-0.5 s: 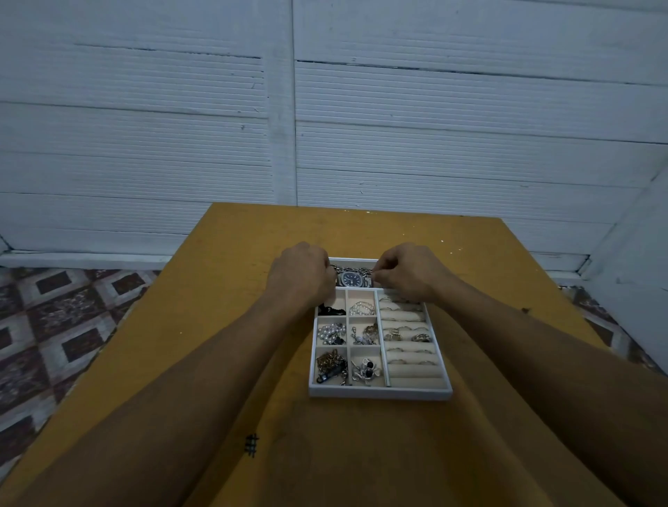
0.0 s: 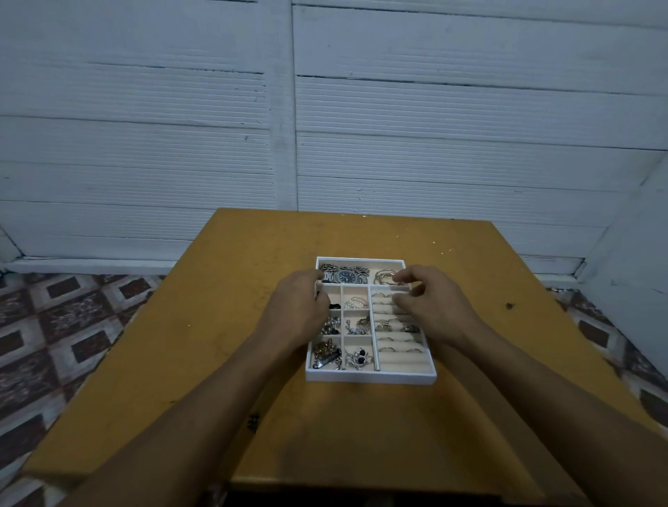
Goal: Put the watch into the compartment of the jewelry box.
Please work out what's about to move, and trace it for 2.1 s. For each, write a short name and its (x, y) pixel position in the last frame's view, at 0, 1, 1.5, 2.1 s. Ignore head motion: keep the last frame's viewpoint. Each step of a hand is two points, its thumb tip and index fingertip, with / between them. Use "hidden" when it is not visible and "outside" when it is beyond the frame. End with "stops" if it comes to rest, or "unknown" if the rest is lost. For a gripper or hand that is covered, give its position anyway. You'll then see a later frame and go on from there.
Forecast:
white jewelry box: (367, 317) (367, 309) (364, 272) (366, 272)
left hand: (323, 285)/(324, 270) (309, 313)/(321, 319) (315, 273)/(320, 281) (327, 297)/(328, 277)
right hand: (398, 294)/(394, 280) (421, 324)/(409, 301) (413, 284)/(399, 271) (405, 305)/(404, 274)

